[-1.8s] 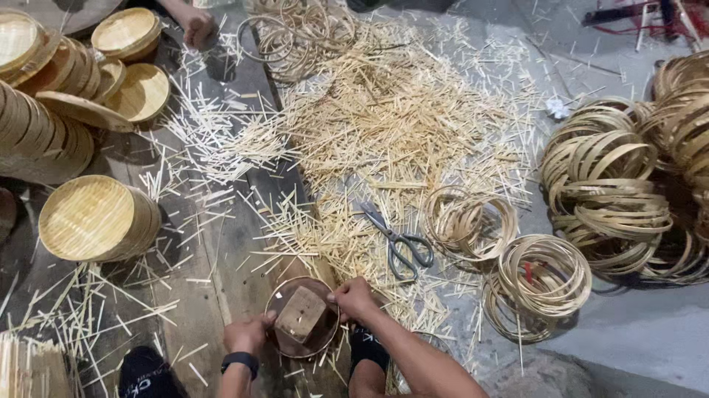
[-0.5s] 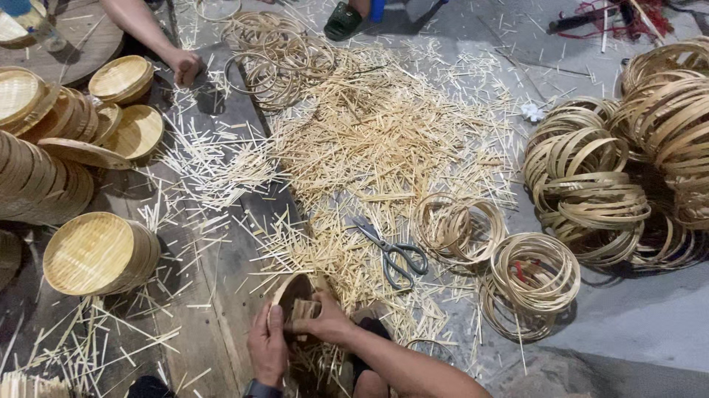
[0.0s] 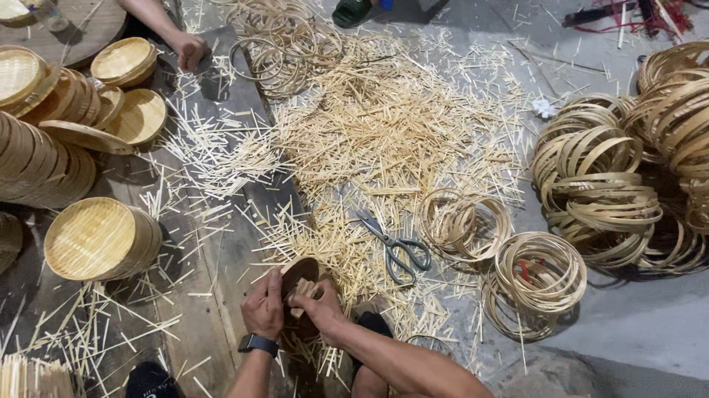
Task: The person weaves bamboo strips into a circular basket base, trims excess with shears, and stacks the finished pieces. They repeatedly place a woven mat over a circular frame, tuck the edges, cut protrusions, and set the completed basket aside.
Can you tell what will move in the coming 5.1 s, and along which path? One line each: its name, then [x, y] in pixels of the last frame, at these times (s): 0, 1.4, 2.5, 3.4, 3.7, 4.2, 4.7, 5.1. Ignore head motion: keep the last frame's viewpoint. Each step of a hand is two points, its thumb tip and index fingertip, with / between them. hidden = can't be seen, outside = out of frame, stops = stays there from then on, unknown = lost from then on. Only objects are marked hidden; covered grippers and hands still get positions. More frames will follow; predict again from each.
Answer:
round dark wooden mold with handle: [298, 290] [315, 345] [320, 346] [309, 335] [270, 323] [257, 330] [257, 330] hidden
small round woven bamboo basket: hidden [261, 330] [206, 279] [72, 245] stops
square woven bamboo mat: hidden outside outside outside outside outside outside [254, 327]
left hand: [273, 275]/[274, 268] [230, 353]/[225, 353] [201, 329]/[210, 310] [217, 309]/[207, 303] [241, 325]/[239, 317] outside outside [280, 382]/[279, 355]
right hand: [291, 299]/[307, 288] [337, 338]/[325, 343] [344, 343]/[332, 336] [335, 328]/[320, 326] [300, 302]/[291, 306] [317, 315]/[317, 327] [314, 307]/[303, 318] [306, 315]/[305, 309]

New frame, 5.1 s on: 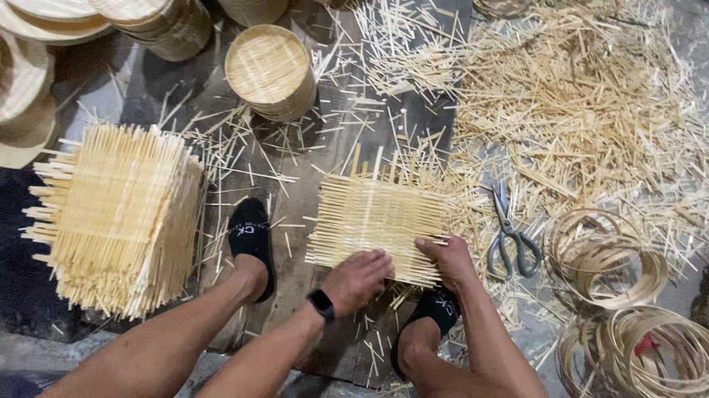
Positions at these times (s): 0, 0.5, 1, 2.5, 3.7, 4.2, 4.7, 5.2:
square woven bamboo mat: [377, 224] [374, 224] [377, 209] [416, 222] [378, 226] stops
thin bamboo hoop: hidden hidden hidden [629, 241] [449, 294] [418, 289] [412, 269] [378, 229]
left hand: [375, 282]/[388, 262] [332, 216]/[330, 211] [330, 206]/[312, 176] [439, 235]/[433, 191] [388, 226]/[393, 250] [377, 192]/[364, 216] [362, 187]/[357, 210] [339, 206]/[337, 201]
right hand: [418, 242]/[416, 236] [420, 236]/[431, 217] [426, 228]/[429, 221] [655, 257]/[655, 250] [563, 268]/[519, 266] [484, 226]/[485, 271] [468, 218]/[457, 246] [418, 225]/[422, 222]

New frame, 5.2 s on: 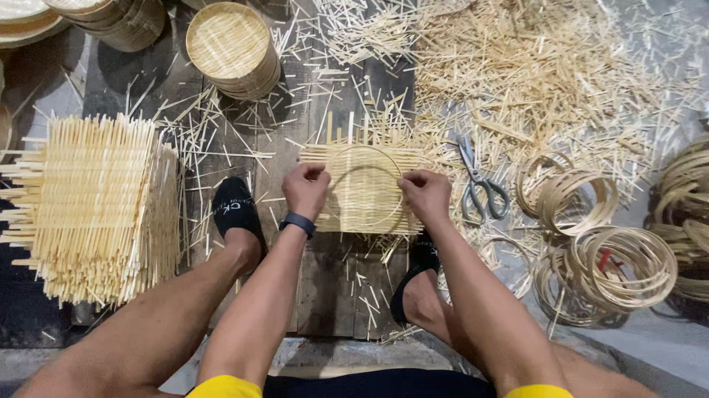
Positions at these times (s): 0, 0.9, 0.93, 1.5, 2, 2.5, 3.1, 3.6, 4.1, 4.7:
square woven bamboo mat: [363, 186] [363, 186] [363, 186] [363, 186] [364, 169] [365, 167] [370, 171] [361, 185] [359, 186] [382, 203]
left hand: [326, 171]/[322, 168] [328, 177]/[319, 172] [328, 178]/[319, 173] [328, 181]/[321, 178] [360, 144]/[358, 138] [359, 142]/[361, 143] [360, 143]/[359, 145] [357, 140]/[350, 150] [362, 147]/[349, 150] [359, 220]/[365, 211]
right hand: [401, 181]/[404, 178] [396, 175]/[401, 170] [396, 176]/[402, 171] [399, 181]/[401, 179] [335, 222]/[346, 167] [333, 215]/[343, 181] [344, 214]/[341, 183] [367, 140]/[367, 142] [371, 141]/[375, 138] [493, 183]/[494, 183]

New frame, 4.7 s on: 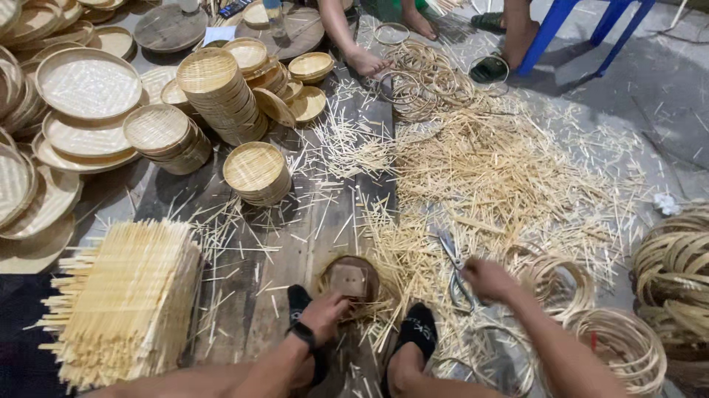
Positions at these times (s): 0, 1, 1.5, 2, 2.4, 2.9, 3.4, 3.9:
round dark wooden mold with handle: [350, 281] [351, 261] [355, 266] [361, 270] [360, 268] [361, 276] [362, 283] [357, 280]
square woven bamboo mat: [360, 290] [352, 266] [352, 267] [356, 271] [356, 269] [353, 274] stops
gray metal shears: [459, 269] [443, 298] [406, 288] [398, 282] [399, 281] [409, 280] [397, 287] [403, 287]
left hand: [343, 308]/[348, 299] [362, 285]/[361, 246] [371, 287]/[345, 247] [374, 287]/[356, 249] [366, 291]/[368, 251] [358, 296]/[363, 253] [353, 302]/[372, 264] [354, 308]/[371, 264]
right hand: [462, 273]/[465, 273] [440, 325]/[452, 315] [405, 296]/[421, 285] [405, 290]/[420, 283] [405, 291]/[421, 285] [410, 293]/[430, 282] [405, 298]/[420, 292] [410, 293]/[421, 286]

